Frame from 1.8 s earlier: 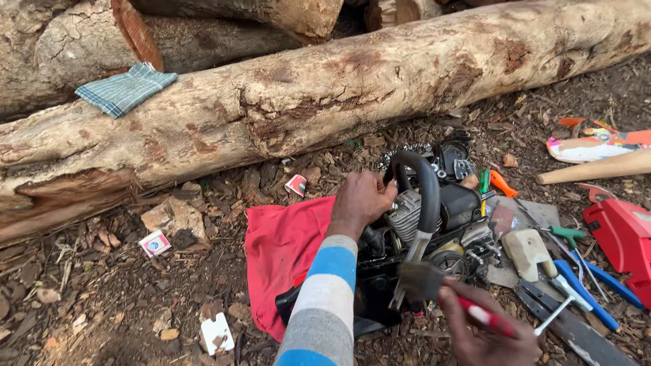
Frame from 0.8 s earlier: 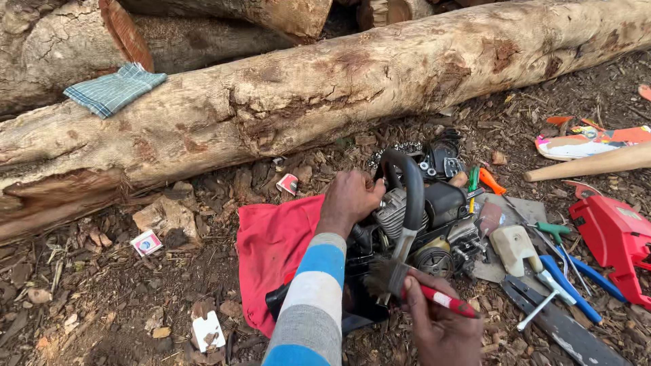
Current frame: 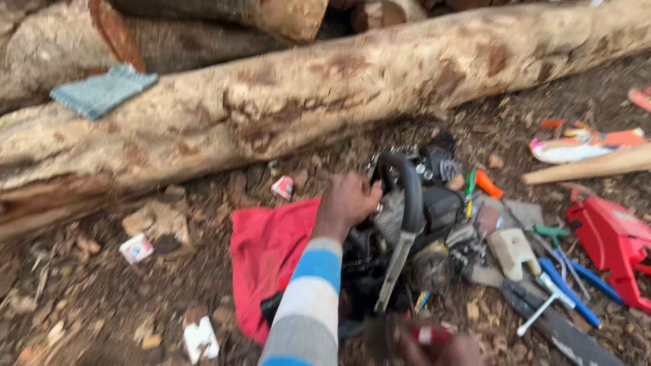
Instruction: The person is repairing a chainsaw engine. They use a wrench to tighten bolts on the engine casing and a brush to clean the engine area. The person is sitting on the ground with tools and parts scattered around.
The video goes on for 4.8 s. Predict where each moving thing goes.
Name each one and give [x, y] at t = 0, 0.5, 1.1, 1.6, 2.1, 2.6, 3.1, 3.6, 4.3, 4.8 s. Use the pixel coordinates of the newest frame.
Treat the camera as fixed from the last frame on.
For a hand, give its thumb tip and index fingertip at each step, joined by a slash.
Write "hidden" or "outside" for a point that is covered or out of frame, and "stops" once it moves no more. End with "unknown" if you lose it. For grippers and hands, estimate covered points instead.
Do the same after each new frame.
red-handled paintbrush: [412, 336] [409, 337] [437, 305] [425, 304] [424, 326] [420, 295] [430, 319] [430, 326] [435, 319] [416, 298]
right hand: [406, 314]/[404, 303] [404, 326]/[408, 328] [440, 314]/[440, 299] [420, 307]/[417, 292] [415, 324]/[413, 302] [415, 305]/[412, 289] [420, 323]/[424, 317] [424, 327]/[424, 319] [425, 313]/[424, 306] [408, 302]/[409, 296]

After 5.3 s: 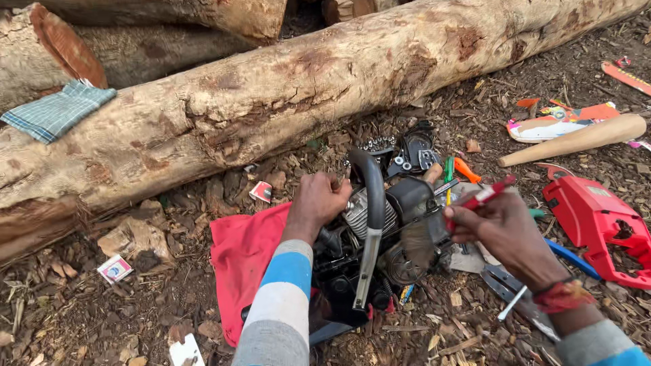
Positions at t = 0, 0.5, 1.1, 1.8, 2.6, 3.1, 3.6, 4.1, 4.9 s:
black chainsaw engine body: [354, 252] [353, 252] [346, 244] [347, 247] [357, 249] [370, 263] [384, 269] [384, 271] [375, 266]
red-handled paintbrush: [452, 216] [463, 292] [447, 286] [482, 265] [436, 211] [505, 224] [454, 309] [415, 331] [458, 326]
left hand: [347, 182]/[336, 192] [346, 181]/[336, 191] [328, 177]/[321, 180] [332, 178]/[325, 180] [347, 180]/[336, 189] [364, 194]/[350, 202] [387, 217]/[376, 217] [382, 216]/[369, 215] [375, 206]/[360, 211]
right hand: [448, 216]/[446, 217] [458, 298]/[462, 286] [443, 290]/[441, 287] [483, 271]/[483, 265] [429, 228]/[438, 220] [501, 213]/[508, 221] [455, 291]/[454, 296] [405, 325]/[410, 328] [462, 310]/[465, 317]

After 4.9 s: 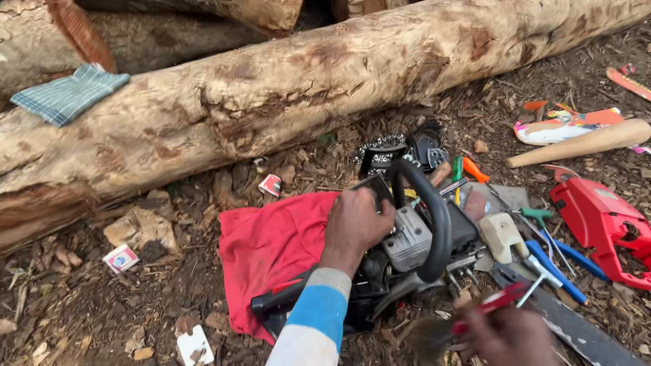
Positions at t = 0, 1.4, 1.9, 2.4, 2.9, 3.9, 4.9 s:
black chainsaw engine body: [387, 262] [398, 267] [391, 264] [391, 264] [391, 264] [382, 261] [382, 242]
red-handled paintbrush: [466, 323] [594, 268] stops
silver T-shaped socket wrench: [535, 285] [526, 297] [605, 236] [575, 248] [624, 256] [495, 268] [449, 240]
left hand: [387, 202]/[370, 207] [393, 209]/[381, 215] [618, 292]/[570, 283] [534, 285]/[516, 302] [534, 266]/[512, 259] [447, 202]/[400, 154] [458, 180]/[410, 153]
right hand: [470, 308]/[471, 315] [532, 275]/[545, 270] [598, 225]/[603, 213] [577, 236]/[566, 224] [627, 235]/[614, 224] [462, 271]/[457, 258] [477, 251]/[469, 239]

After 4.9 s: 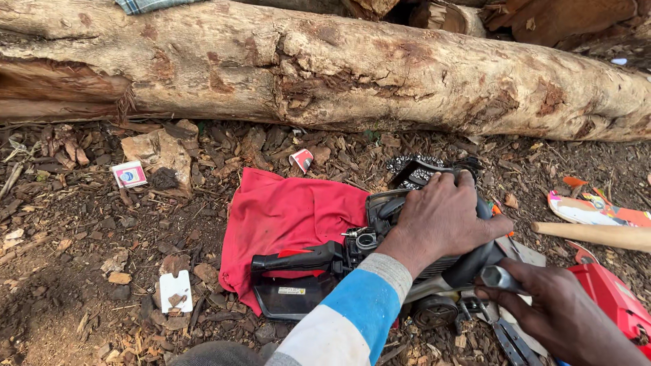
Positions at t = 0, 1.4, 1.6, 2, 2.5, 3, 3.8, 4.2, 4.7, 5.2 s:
black chainsaw engine body: [402, 259] [407, 263] [405, 262] [406, 266] [404, 268] [408, 268] [414, 290] [409, 294] stops
silver T-shaped socket wrench: [488, 282] [517, 292] [505, 289] [515, 284] [507, 290] [505, 291] [506, 348] outside outside outside
left hand: [507, 226]/[458, 182] [508, 229]/[458, 182] [506, 228]/[457, 183] [510, 238]/[459, 182] [518, 247]/[468, 192] [518, 252]/[469, 195] [490, 245]/[478, 203] [481, 243]/[464, 200] stops
right hand: [489, 303]/[483, 287] [502, 296]/[507, 293] [491, 301]/[496, 294] [502, 298]/[503, 293] [484, 307]/[487, 292] [492, 311]/[488, 282] [496, 359]/[490, 345] outside outside outside/[463, 358]

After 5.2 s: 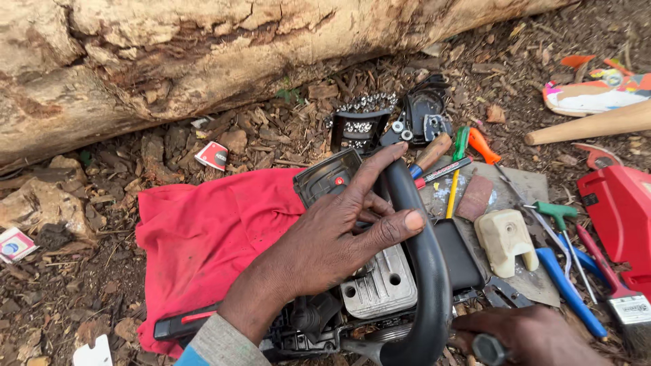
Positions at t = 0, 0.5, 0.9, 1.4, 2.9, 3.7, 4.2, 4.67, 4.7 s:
black chainsaw engine body: [348, 297] [351, 297] [350, 291] [358, 284] [354, 285] [360, 274] stops
silver T-shaped socket wrench: [482, 348] [522, 328] [509, 296] [515, 317] outside outside outside outside outside
left hand: [416, 222]/[397, 149] [462, 245]/[397, 136] [458, 240]/[390, 132] [468, 230]/[391, 130] [479, 258]/[393, 142] stops
right hand: [483, 348]/[465, 318] [539, 332]/[498, 282] [522, 282]/[489, 258] [524, 299]/[509, 288] [499, 339]/[491, 319] [483, 335]/[480, 310] [485, 342]/[484, 317] [456, 339]/[451, 313] [459, 337]/[452, 312]

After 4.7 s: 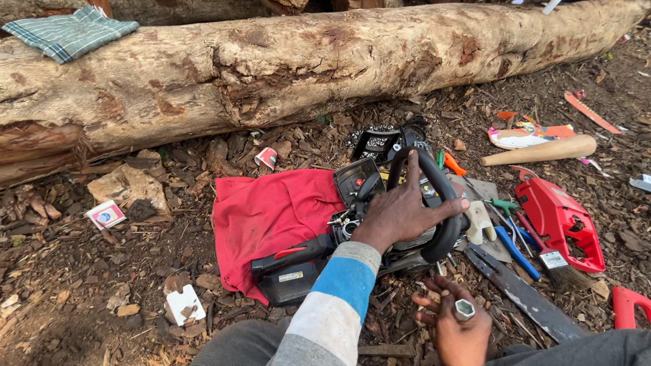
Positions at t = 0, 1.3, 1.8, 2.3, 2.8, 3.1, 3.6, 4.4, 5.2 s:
black chainsaw engine body: [381, 240] [373, 233] [371, 218] [366, 214] [369, 219] [362, 222] stops
silver T-shaped socket wrench: [458, 299] [487, 280] [506, 281] [519, 309] stops
left hand: [465, 209]/[405, 153] [465, 228]/[409, 153] [400, 144]/[372, 134] [385, 145]/[366, 142] [393, 181]/[365, 140] [379, 200]/[361, 162] [385, 193]/[371, 161] stops
right hand: [447, 292]/[440, 279] [469, 282]/[469, 268] [494, 297]/[485, 278] [426, 254]/[430, 225] [417, 248]/[419, 223] [449, 254]/[451, 238] [476, 266]/[485, 272] [456, 302]/[454, 302] [443, 351]/[450, 347]

